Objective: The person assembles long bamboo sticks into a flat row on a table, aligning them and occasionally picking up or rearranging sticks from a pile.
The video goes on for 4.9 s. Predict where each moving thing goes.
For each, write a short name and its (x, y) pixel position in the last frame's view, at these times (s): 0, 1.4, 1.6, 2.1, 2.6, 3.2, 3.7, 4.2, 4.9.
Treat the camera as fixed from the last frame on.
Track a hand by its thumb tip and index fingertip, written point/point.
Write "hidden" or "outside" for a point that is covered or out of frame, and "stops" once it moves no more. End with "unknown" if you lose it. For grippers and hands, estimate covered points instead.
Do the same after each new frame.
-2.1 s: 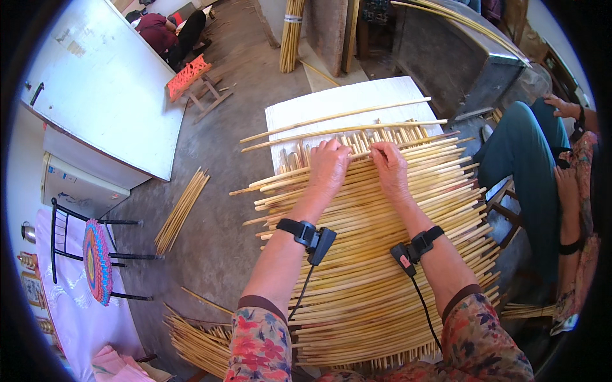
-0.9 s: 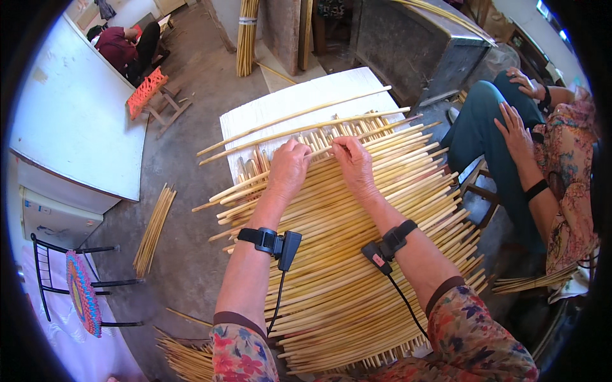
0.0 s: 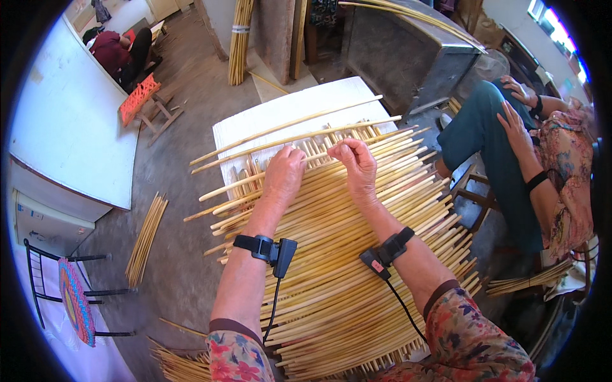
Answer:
brown-tipped bamboo stick: (310, 160) (307, 166) (307, 167) (308, 168) (313, 161) (315, 159) (316, 157) (312, 158) (320, 153)
pale bamboo stick: (308, 159) (309, 163) (308, 162) (318, 167) stops
metal needle with thread: (331, 150) hidden hidden hidden hidden (342, 152) (340, 111) (326, 118) (325, 157)
left hand: (307, 163)/(302, 159) (312, 165)/(316, 159) (315, 165)/(318, 160) (318, 162)/(321, 159) (317, 164)/(318, 159) (313, 164)/(314, 159) (308, 161)/(311, 156) (311, 161)/(310, 156) (315, 156)/(314, 152)
right hand: (344, 147)/(341, 143) (333, 161)/(332, 157) (333, 161)/(333, 156) (331, 161)/(332, 156) (346, 153)/(343, 148) (347, 153)/(345, 150) (344, 123)/(340, 121) (332, 129)/(328, 127) (334, 168)/(331, 159)

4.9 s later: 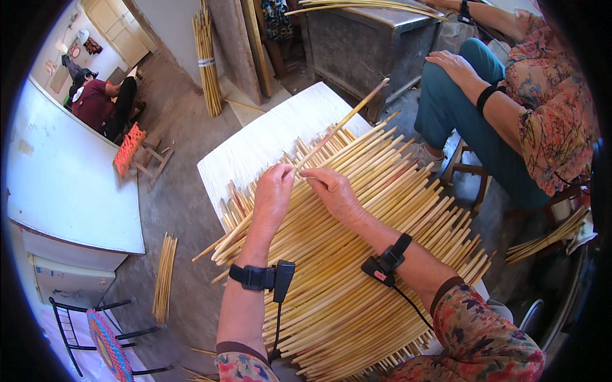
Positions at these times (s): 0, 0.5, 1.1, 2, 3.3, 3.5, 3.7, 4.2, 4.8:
brown-tipped bamboo stick: (295, 169) (289, 167) (290, 167) (293, 173) (298, 176) (297, 177) (295, 177) (298, 174) (291, 182)
pale bamboo stick: (300, 181) (300, 181) (300, 181) (300, 181) (300, 181) (300, 181) (300, 181) (300, 181) (287, 177)
metal needle with thread: (299, 172) (293, 170) (295, 176) (302, 180) (304, 178) (303, 179) (301, 178) (309, 174) (292, 157)
right hand: (310, 181)/(306, 173) (309, 183)/(298, 169) (307, 180)/(302, 178) (312, 185)/(310, 184) (307, 175)/(303, 185) (306, 174)/(304, 185) (302, 170)/(304, 181) (306, 161)/(302, 169) (293, 159)/(298, 161)

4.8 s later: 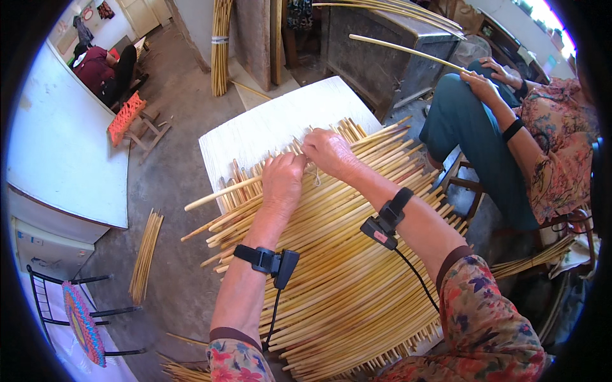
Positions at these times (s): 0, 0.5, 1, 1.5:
metal needle with thread: (303, 144) (300, 122) (287, 83) (295, 81)
left hand: (302, 166)/(304, 162) (298, 170)/(300, 165) (295, 174)/(297, 167) (324, 176)/(312, 156)
right hand: (304, 146)/(308, 149) (297, 122)/(294, 130) (291, 87)/(288, 95) (296, 88)/(293, 92)

